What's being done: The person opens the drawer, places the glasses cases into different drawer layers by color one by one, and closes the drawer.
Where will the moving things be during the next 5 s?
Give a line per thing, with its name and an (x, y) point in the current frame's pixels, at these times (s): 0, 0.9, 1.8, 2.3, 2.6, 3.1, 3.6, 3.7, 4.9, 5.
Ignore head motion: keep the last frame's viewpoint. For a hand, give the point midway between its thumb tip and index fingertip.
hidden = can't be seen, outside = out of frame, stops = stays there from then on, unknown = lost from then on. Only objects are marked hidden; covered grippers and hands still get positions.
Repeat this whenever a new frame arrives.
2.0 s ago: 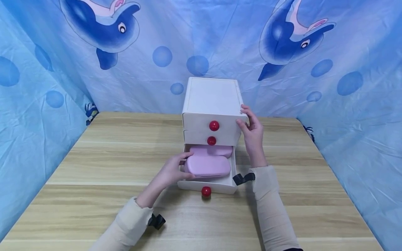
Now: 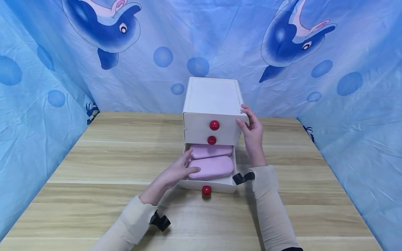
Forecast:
pink glasses case: (211, 167) (211, 168) (211, 168) (211, 168) (211, 168) (211, 168) (213, 166) (213, 165) (212, 153) (212, 152)
white drawer with red knob: (207, 184) (207, 184) (207, 184) (207, 184) (207, 184) (208, 184) (212, 182) (212, 181) (211, 163) (211, 162)
left hand: (192, 159) (189, 167) (191, 197) (197, 197) (201, 196) (205, 194) (209, 190) (210, 189) (209, 170) (209, 168)

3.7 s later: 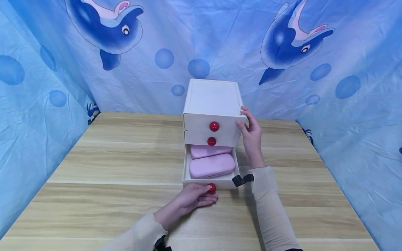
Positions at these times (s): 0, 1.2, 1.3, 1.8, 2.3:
pink glasses case: (212, 165) (212, 153) (212, 153) (212, 148) hidden
white drawer with red knob: (212, 181) (211, 164) (211, 163) (211, 157) (211, 151)
left hand: (209, 190) (208, 170) (208, 169) (208, 161) (207, 156)

